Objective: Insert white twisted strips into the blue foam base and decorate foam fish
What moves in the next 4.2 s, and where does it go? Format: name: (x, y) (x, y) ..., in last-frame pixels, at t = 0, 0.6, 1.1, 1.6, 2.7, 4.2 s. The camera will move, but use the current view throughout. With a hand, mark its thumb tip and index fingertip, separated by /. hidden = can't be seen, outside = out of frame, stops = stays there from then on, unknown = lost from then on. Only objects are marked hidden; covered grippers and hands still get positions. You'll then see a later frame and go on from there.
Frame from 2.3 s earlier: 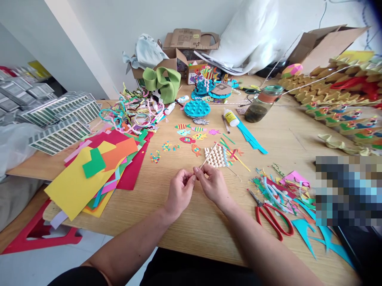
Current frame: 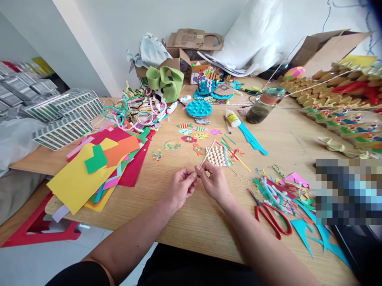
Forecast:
white twisted strip: hidden (195, 183) (198, 187) (198, 186) (198, 188) (201, 188)
left hand: (201, 172)/(195, 179) (202, 175)/(205, 179) (204, 177)/(205, 180) (205, 179)/(205, 176) (205, 181)/(204, 180) (207, 188)/(206, 186)
right hand: (196, 166)/(200, 177) (199, 164)/(202, 173) (200, 164)/(203, 175) (205, 161)/(202, 167) (200, 163)/(201, 172) (209, 157)/(207, 165)

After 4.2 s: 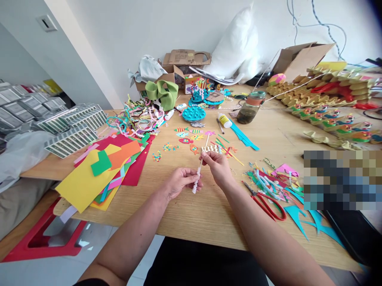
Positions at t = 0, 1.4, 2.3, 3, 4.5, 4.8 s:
wooden skewer: (204, 153) (190, 190) stops
white twisted strip: (197, 180) (184, 165) (181, 161) stops
left hand: (202, 178)/(202, 179) (188, 163)/(186, 162) (182, 160)/(181, 157) (181, 158)/(180, 158) stops
right hand: (202, 151)/(202, 160) (192, 160)/(192, 167) (184, 169)/(188, 174) (183, 170)/(188, 175) (182, 170)/(183, 173) (182, 171)/(183, 174)

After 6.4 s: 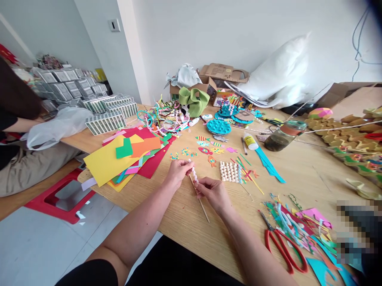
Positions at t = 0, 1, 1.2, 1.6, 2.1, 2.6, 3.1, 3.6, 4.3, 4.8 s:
left hand: (197, 162)/(194, 168) (197, 162)/(194, 168) (198, 163)/(195, 169) (196, 163)/(193, 170) (197, 162)/(194, 168) (194, 156)/(195, 164) (194, 162)/(190, 166) (190, 156)/(192, 162) (198, 163)/(195, 165) (200, 164)/(197, 166)
right hand: (194, 183)/(193, 186) (194, 181)/(193, 187) (194, 180)/(195, 187) (194, 182)/(194, 188) (195, 183)/(196, 188) (195, 181)/(195, 185) (196, 183)/(195, 187) (195, 181)/(195, 186) (203, 174)/(198, 179) (197, 179)/(196, 183)

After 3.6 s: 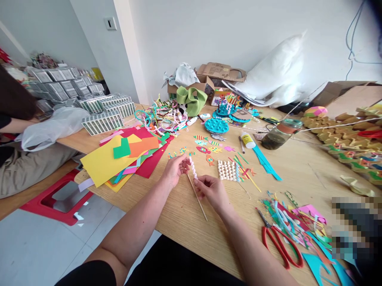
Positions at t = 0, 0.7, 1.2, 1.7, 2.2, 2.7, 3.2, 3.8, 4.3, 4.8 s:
white twisted strip: (193, 168) (193, 169) (194, 168) (194, 169) (193, 172) (191, 173) (194, 164) (193, 164) (209, 160) (207, 160)
left hand: (188, 155)/(190, 161) (196, 162)/(193, 164) (197, 163)/(195, 165) (197, 163)/(194, 164) (195, 162)/(193, 167) (194, 161)/(192, 166) (201, 169)/(199, 172) (201, 168)/(197, 173) (206, 174)/(205, 171) (203, 172)/(203, 171)
right hand: (193, 180)/(193, 185) (201, 173)/(196, 178) (195, 178)/(194, 182) (197, 178)/(196, 182) (195, 181)/(196, 187) (193, 183)/(195, 189) (200, 173)/(197, 180) (200, 179)/(195, 176) (208, 175)/(204, 174) (207, 175)/(202, 173)

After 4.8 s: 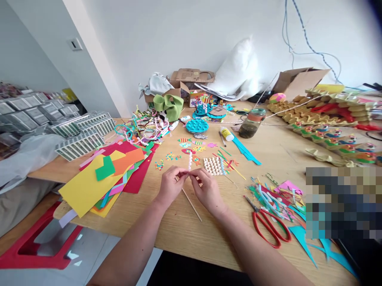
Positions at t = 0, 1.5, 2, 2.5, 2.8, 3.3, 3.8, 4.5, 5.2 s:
white twisted strip: (190, 162) (204, 164) (204, 165) (204, 164) (204, 165) (204, 165) (205, 165) (205, 166) (205, 159)
left hand: (188, 174)/(189, 173) (202, 173)/(203, 175) (201, 176)/(203, 174) (204, 175)/(205, 175) (204, 175)/(205, 176) (205, 176)/(206, 175) (204, 174)/(205, 176) (205, 177)/(206, 175) (203, 171)/(204, 173)
right hand: (193, 177)/(187, 176) (194, 184)/(187, 178) (194, 184)/(187, 178) (194, 184)/(187, 179) (194, 185)/(188, 178) (194, 185)/(188, 178) (194, 185)/(188, 178) (195, 184)/(189, 177) (202, 175)/(198, 169)

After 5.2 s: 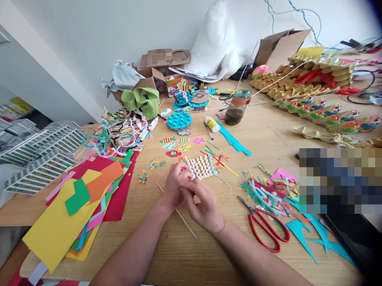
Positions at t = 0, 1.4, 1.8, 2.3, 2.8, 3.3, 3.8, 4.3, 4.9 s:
white twisted strip: (189, 167) (191, 181) (186, 183) (187, 186) (187, 184) (186, 185) (191, 176) (186, 176) (191, 180)
left hand: (190, 178)/(192, 179) (179, 181)/(181, 181) (180, 183)/(181, 184) (179, 183)/(181, 184) (179, 184)/(182, 188) (178, 186)/(181, 189) (184, 185)/(184, 178) (184, 185)/(184, 181) (187, 188)/(186, 182)
right hand: (187, 192)/(180, 187) (180, 185)/(180, 181) (184, 185)/(181, 188) (184, 187)/(181, 188) (184, 187)/(181, 188) (184, 188)/(181, 191) (183, 183)/(190, 188) (189, 173)/(189, 176) (198, 167)/(199, 174)

